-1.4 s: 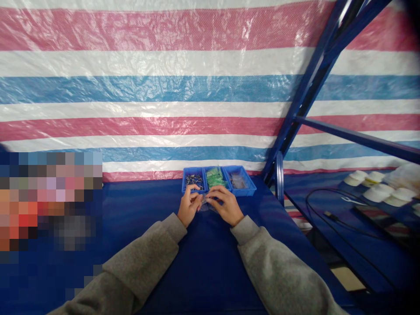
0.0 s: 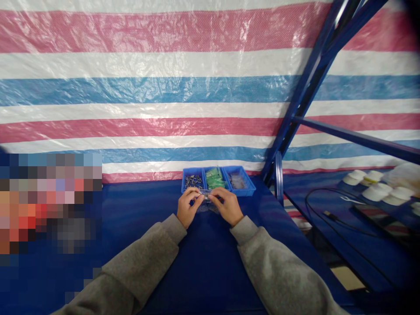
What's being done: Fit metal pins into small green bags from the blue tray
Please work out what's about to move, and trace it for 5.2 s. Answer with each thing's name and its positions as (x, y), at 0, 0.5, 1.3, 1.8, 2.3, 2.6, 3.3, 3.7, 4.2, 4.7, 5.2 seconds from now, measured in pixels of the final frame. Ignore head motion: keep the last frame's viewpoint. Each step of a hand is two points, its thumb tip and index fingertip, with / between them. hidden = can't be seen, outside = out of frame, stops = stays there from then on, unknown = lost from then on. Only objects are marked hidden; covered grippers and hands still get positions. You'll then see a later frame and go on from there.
small clear plastic bag: (206, 198) (205, 199) (207, 200) (207, 198) (207, 198) (206, 199) (208, 200) (205, 199) (214, 205) (207, 201) (208, 204)
left hand: (203, 197)/(203, 199) (202, 197)/(200, 192) (204, 198)/(202, 193) (206, 201)/(206, 198) (205, 199)/(205, 197) (203, 198)/(201, 194) (205, 198)/(203, 196) (200, 194)/(198, 192) (200, 194)/(200, 197) (199, 199)/(200, 197) (199, 202)/(201, 201)
right hand: (210, 197)/(209, 198) (212, 196)/(207, 195) (213, 197)/(207, 196) (210, 197)/(209, 200) (212, 198)/(207, 192) (214, 202)/(206, 195) (213, 196)/(208, 195) (211, 198)/(210, 201) (225, 185)/(224, 190) (213, 204)/(213, 199) (213, 211)/(218, 206)

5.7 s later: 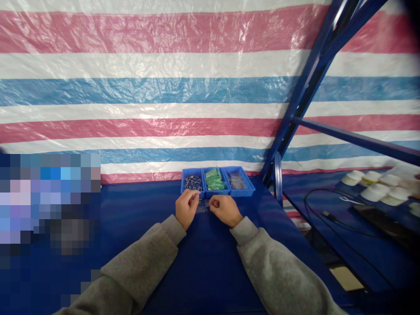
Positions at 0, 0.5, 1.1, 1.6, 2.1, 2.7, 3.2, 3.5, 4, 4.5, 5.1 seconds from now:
left hand: (199, 198)/(201, 195) (206, 201)/(207, 199) (206, 201)/(206, 200) (203, 199)/(203, 196) (204, 200)/(203, 200) (199, 198)/(200, 190) (204, 200)/(205, 198) (203, 199)/(202, 196) (202, 198)/(202, 193) (202, 198)/(205, 201) (197, 194)/(201, 206)
right hand: (213, 205)/(211, 206) (211, 195)/(209, 197) (209, 199)/(208, 202) (208, 200)/(209, 201) (211, 197)/(210, 199) (214, 196)/(207, 195) (210, 198)/(209, 200) (214, 196)/(208, 193) (212, 197)/(208, 197) (210, 202)/(205, 191) (210, 199)/(207, 199)

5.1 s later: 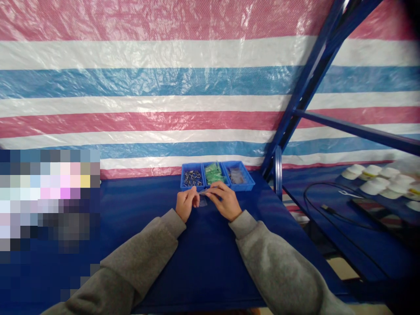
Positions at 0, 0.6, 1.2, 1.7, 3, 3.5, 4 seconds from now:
left hand: (196, 189)/(200, 201) (202, 195)/(204, 189) (201, 193)/(204, 191) (200, 192)/(200, 200) (203, 194)/(205, 192) (202, 192)/(197, 186) (200, 191)/(202, 189)

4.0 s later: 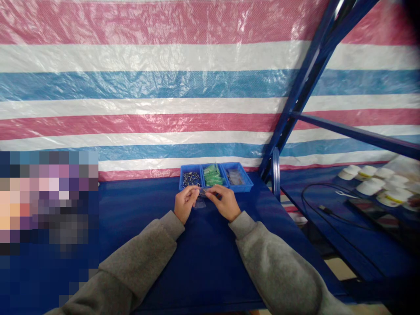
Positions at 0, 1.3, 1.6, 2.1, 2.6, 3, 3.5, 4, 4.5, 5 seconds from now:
left hand: (198, 192)/(200, 191) (197, 199)/(198, 196) (202, 199)/(201, 196) (199, 193)/(200, 196) (199, 194)/(200, 193) (200, 194)/(201, 194) (199, 194)/(200, 199) (201, 195)/(201, 195) stops

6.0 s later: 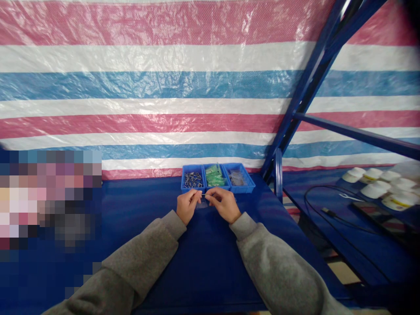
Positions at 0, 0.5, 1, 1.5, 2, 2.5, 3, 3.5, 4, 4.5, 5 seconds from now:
left hand: (201, 194)/(201, 201) (203, 196)/(205, 195) (204, 196)/(205, 196) (202, 194)/(201, 189) (203, 196)/(203, 193) (202, 195)/(203, 197) (201, 196)/(202, 195) (202, 196)/(203, 196) (205, 198)/(204, 193) stops
right hand: (206, 196)/(207, 197) (209, 192)/(211, 205) (211, 190)/(212, 201) (209, 193)/(208, 198) (210, 193)/(209, 198) (209, 193)/(209, 197) (209, 193)/(209, 201) (212, 191)/(210, 198) (213, 190)/(210, 197) (212, 191)/(210, 197) (206, 198)/(206, 203)

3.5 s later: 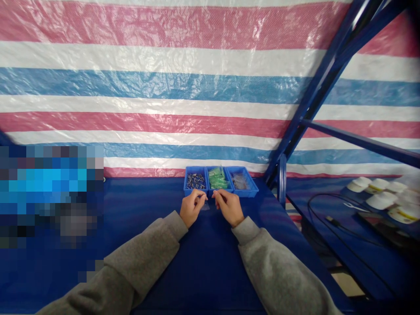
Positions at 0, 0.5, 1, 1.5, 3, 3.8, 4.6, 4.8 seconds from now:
right hand: (215, 192)/(213, 199) (216, 192)/(213, 199) (216, 192)/(213, 198) (210, 200)/(209, 204) (213, 194)/(214, 206) stops

